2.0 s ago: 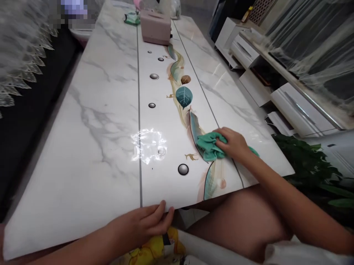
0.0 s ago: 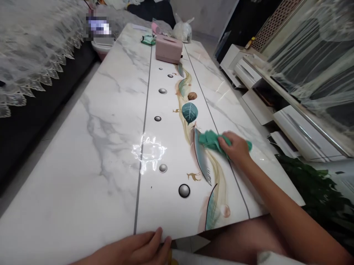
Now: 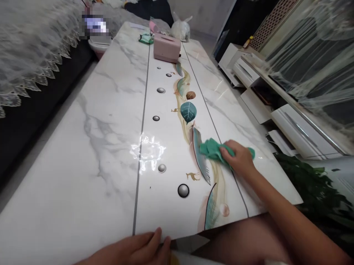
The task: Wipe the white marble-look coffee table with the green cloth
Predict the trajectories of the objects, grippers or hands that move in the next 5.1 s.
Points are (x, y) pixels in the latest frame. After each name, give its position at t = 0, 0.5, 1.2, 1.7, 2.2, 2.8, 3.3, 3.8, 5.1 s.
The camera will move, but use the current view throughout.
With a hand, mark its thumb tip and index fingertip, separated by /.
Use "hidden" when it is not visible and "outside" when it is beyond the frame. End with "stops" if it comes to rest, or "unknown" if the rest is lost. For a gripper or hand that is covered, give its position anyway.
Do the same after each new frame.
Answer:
green cloth: (218, 151) (203, 128) (203, 157) (173, 91) (69, 176) (99, 161) (113, 99) (101, 185) (155, 112)
right hand: (220, 148)/(221, 152) (204, 122)/(206, 127) (204, 148)/(206, 152) (172, 84)/(175, 87) (76, 160)/(77, 163) (98, 174)/(103, 158) (111, 100)/(116, 99) (101, 191)/(106, 177) (157, 114)/(160, 111)

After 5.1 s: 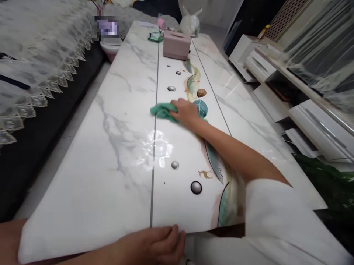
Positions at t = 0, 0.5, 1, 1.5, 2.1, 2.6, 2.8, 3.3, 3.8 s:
green cloth: (166, 111) (187, 144) (191, 124) (208, 127) (211, 121) (231, 132) (263, 167) (236, 112) hidden
left hand: (167, 248)/(182, 245) (165, 247)/(177, 243) (164, 248)/(181, 246) (166, 245)/(176, 241) (166, 246)/(182, 246) (162, 239)/(176, 238) (157, 236)/(172, 236) (167, 248)/(179, 243) (165, 247)/(176, 240)
right hand: (169, 114)/(171, 110) (189, 147)/(193, 147) (195, 124)/(196, 122) (212, 127)/(214, 130) (215, 118)/(217, 121) (234, 127)/(237, 131) (266, 161)/(272, 167) (241, 107)/(243, 112) unknown

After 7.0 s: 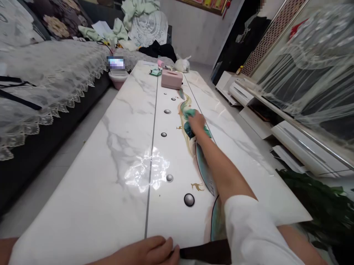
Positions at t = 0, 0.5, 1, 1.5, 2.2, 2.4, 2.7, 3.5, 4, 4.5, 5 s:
green cloth: (192, 118) (132, 121) (233, 133) (103, 129) (203, 133) (138, 135) (195, 130) (112, 146) (252, 145) (259, 151) (268, 157)
right hand: (190, 117)/(193, 114) (138, 118)/(138, 119) (226, 129)/(232, 128) (105, 131)/(105, 121) (187, 128)/(188, 124) (119, 138)/(119, 132) (193, 134)/(195, 128) (100, 141)/(96, 142) (242, 142)/(246, 139) unknown

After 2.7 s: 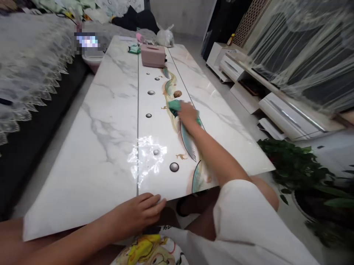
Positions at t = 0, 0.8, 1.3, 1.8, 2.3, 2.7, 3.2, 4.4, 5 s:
green cloth: (178, 108) (96, 132) (232, 116) (238, 121) (244, 125) (152, 127) (197, 116) hidden (217, 124)
left hand: (152, 217)/(158, 214) (154, 215)/(162, 211) (151, 215)/(160, 212) (152, 210)/(161, 210) (149, 210)/(160, 207) (151, 210)/(160, 207) (149, 209)/(161, 206) (147, 210)/(160, 207) (151, 209)/(162, 205)
right hand: (176, 113)/(179, 107) (82, 128)/(79, 130) (222, 115)/(227, 111) unknown

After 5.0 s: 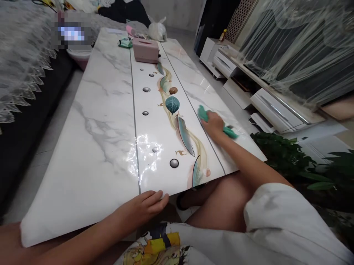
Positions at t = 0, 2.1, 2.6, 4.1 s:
green cloth: (213, 120) (144, 190) (163, 185) (206, 113)
left hand: (153, 205)/(163, 200) (159, 211)/(163, 199) (156, 214)/(164, 208) (156, 212)/(165, 202)
right hand: (202, 119)/(202, 115) (143, 182)/(140, 179) (165, 192)/(160, 185) (208, 110)/(209, 109)

